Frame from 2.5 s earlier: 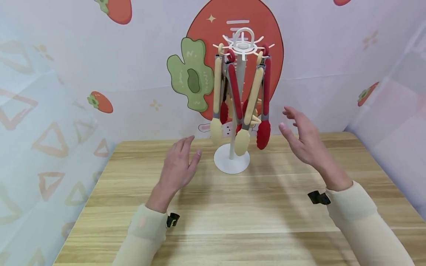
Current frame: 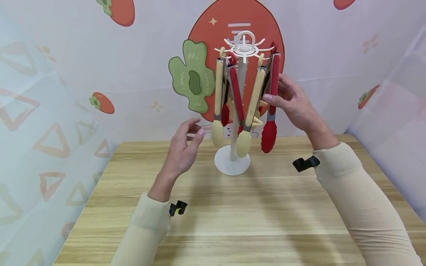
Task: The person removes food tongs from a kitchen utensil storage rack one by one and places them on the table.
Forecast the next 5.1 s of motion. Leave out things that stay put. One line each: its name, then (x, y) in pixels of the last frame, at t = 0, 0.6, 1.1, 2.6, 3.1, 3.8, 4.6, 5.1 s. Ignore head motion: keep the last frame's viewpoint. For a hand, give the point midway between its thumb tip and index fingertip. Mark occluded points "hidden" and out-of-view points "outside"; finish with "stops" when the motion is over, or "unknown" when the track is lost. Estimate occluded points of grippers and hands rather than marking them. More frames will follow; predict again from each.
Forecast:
red silicone-tipped tongs: (272, 102) (285, 105) (291, 121) (302, 154) (304, 159) (301, 168) (298, 174) (297, 175)
left hand: (198, 125) (198, 120) (198, 118) (199, 115) (200, 115) (201, 113) (203, 107) (205, 104)
right hand: (263, 85) (278, 92) (286, 108) (298, 143) (301, 151) (297, 161) (297, 165) (297, 164)

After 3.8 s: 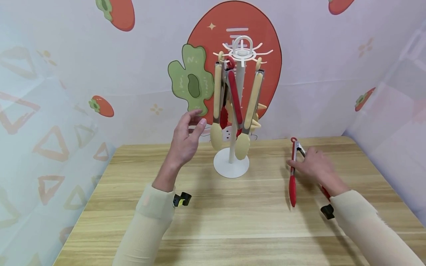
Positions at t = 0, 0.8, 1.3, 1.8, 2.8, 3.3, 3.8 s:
red silicone-tipped tongs: (300, 170) (297, 176) (296, 177) (296, 177) (295, 189) stops
left hand: (200, 116) (202, 110) (204, 107) (206, 104) (213, 94) (214, 91) (214, 86)
right hand: (296, 163) (296, 166) (296, 166) (295, 164) (281, 165) stops

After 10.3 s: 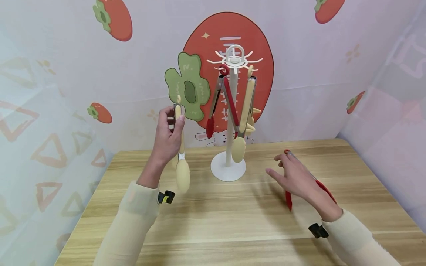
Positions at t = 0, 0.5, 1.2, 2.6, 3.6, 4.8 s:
cream silicone-tipped tongs: (180, 144) (175, 156) (165, 170) (155, 178) (152, 185) (151, 191)
left hand: (176, 112) (174, 125) (165, 139) (151, 151) (147, 159) (146, 167)
right hand: (269, 166) (267, 155) (265, 142) (268, 126) (263, 111) (252, 98)

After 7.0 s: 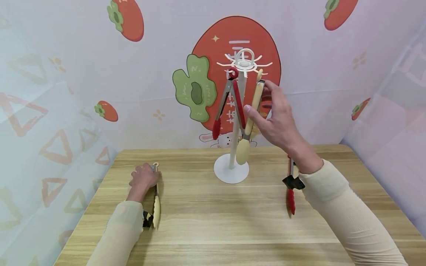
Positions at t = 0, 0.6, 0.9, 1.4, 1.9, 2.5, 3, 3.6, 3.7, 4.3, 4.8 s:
cream silicone-tipped tongs: (254, 115) (255, 116) (257, 115) (258, 115) (261, 116) (270, 121) (276, 131) (272, 153) (271, 156) (266, 167) (264, 175)
left hand: (150, 172) (151, 170) (152, 166) (150, 166) (149, 164) (152, 159) (159, 153) (168, 147) (170, 145) (181, 137) (192, 129)
right hand: (251, 96) (253, 93) (257, 92) (258, 89) (261, 90) (271, 95) (276, 106) (268, 130) (268, 133) (261, 144) (259, 151)

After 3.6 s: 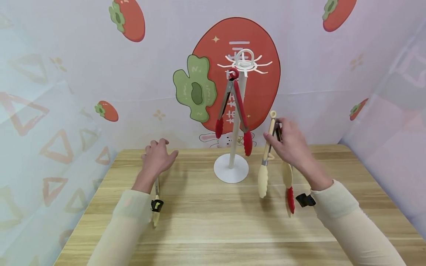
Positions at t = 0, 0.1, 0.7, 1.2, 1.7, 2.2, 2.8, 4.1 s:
cream silicone-tipped tongs: (272, 153) (271, 156) (266, 167) (263, 174) (262, 178) (260, 180) (259, 182) (260, 185)
left hand: (168, 147) (170, 145) (181, 136) (192, 129) (204, 121) (210, 113) (216, 106) (229, 98)
right hand: (268, 130) (267, 133) (261, 144) (258, 150) (257, 155) (256, 159) (257, 162) (256, 167)

